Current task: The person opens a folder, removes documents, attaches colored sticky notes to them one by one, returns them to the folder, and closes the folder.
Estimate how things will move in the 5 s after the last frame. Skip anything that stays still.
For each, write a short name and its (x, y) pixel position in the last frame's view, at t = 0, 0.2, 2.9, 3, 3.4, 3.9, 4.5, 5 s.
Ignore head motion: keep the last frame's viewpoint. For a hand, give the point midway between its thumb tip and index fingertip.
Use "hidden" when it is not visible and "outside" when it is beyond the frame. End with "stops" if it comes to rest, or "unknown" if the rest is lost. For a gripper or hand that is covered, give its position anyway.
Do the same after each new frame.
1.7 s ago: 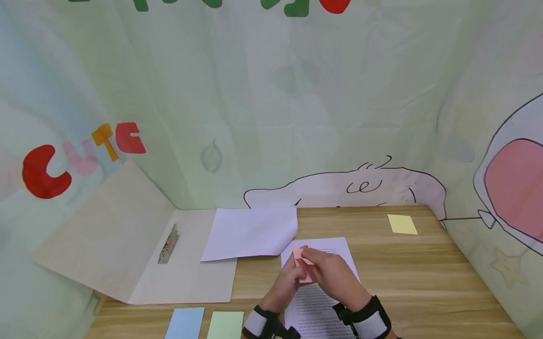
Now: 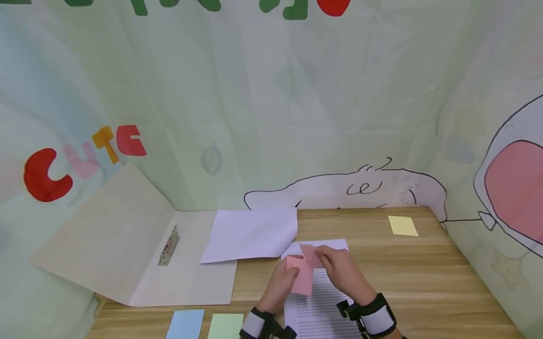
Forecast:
pink sticky note pad: (300, 276) (294, 275) hidden (144, 325) stops
right hand: (304, 252) (305, 251) (312, 269) (313, 267) (302, 255) (297, 253) (294, 263) (287, 267)

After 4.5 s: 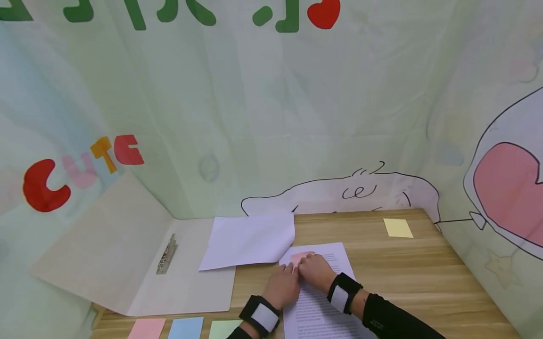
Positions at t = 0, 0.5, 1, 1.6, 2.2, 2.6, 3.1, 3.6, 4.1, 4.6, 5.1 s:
left hand: (287, 274) (287, 277) (287, 282) (289, 279) (288, 279) (287, 275) (282, 274) (276, 272) (279, 275) stops
right hand: (293, 267) (285, 271) (281, 268) (290, 263) (306, 261) (322, 253) (343, 244) (362, 229) (373, 231) (380, 236) (382, 233)

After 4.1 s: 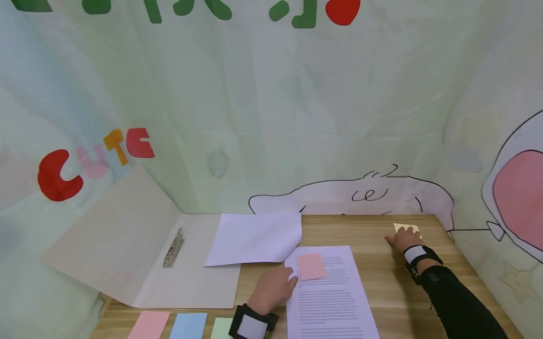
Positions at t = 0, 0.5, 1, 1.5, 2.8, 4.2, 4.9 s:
yellow sticky note pad: (406, 230) (403, 231) (407, 232) (395, 243) (312, 258) (313, 274) (311, 277)
left hand: (285, 275) (285, 276) (288, 277) (293, 280) (303, 256) (305, 263) (304, 262)
right hand: (382, 235) (389, 241) (392, 238) (385, 252) (304, 259) (304, 261) (302, 265)

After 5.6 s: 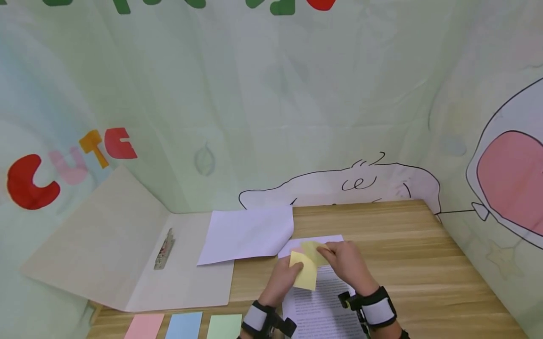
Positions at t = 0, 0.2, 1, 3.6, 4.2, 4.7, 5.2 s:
yellow sticky note pad: (304, 271) (298, 270) (235, 293) hidden hidden (111, 324) (111, 324)
single yellow sticky note: (315, 252) (322, 245) (325, 267) (329, 281) (328, 285) (322, 286) (319, 291)
left hand: (293, 260) (289, 260) (226, 284) unknown
right hand: (312, 253) (319, 249) (318, 269) (320, 282) (320, 285) (322, 284) (316, 285)

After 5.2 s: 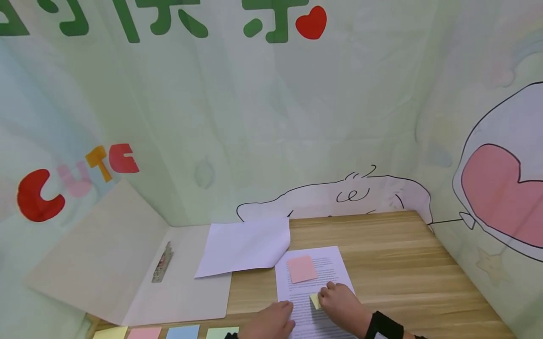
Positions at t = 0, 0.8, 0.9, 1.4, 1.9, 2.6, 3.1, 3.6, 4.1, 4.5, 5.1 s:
left hand: (282, 314) (304, 320) (305, 321) (308, 326) (309, 329) (303, 329) (305, 327) (305, 328) (298, 318) (247, 271) (205, 250)
right hand: (313, 295) (312, 307) (312, 308) (312, 323) (305, 319) (305, 310) (310, 307) (322, 307) (329, 318) (333, 327) (332, 328)

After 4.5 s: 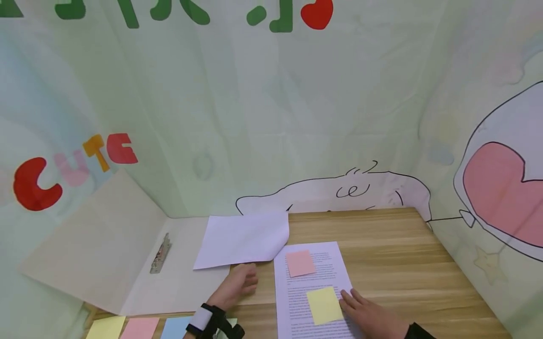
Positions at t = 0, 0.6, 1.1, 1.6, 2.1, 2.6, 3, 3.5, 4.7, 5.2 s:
white printed top page of stapled document: (243, 239) (244, 235) (244, 235) (248, 234) (262, 226) (280, 227) (290, 244) (305, 263) (311, 279) (312, 287)
left hand: (246, 264) (204, 243) (206, 234) (218, 230) (237, 242) (246, 245) (255, 251) (272, 269) (286, 306) (285, 317)
right hand: (331, 320) (330, 321) (328, 322) (330, 319) (328, 318) (328, 317) (327, 313) (327, 314) (345, 313) (341, 318)

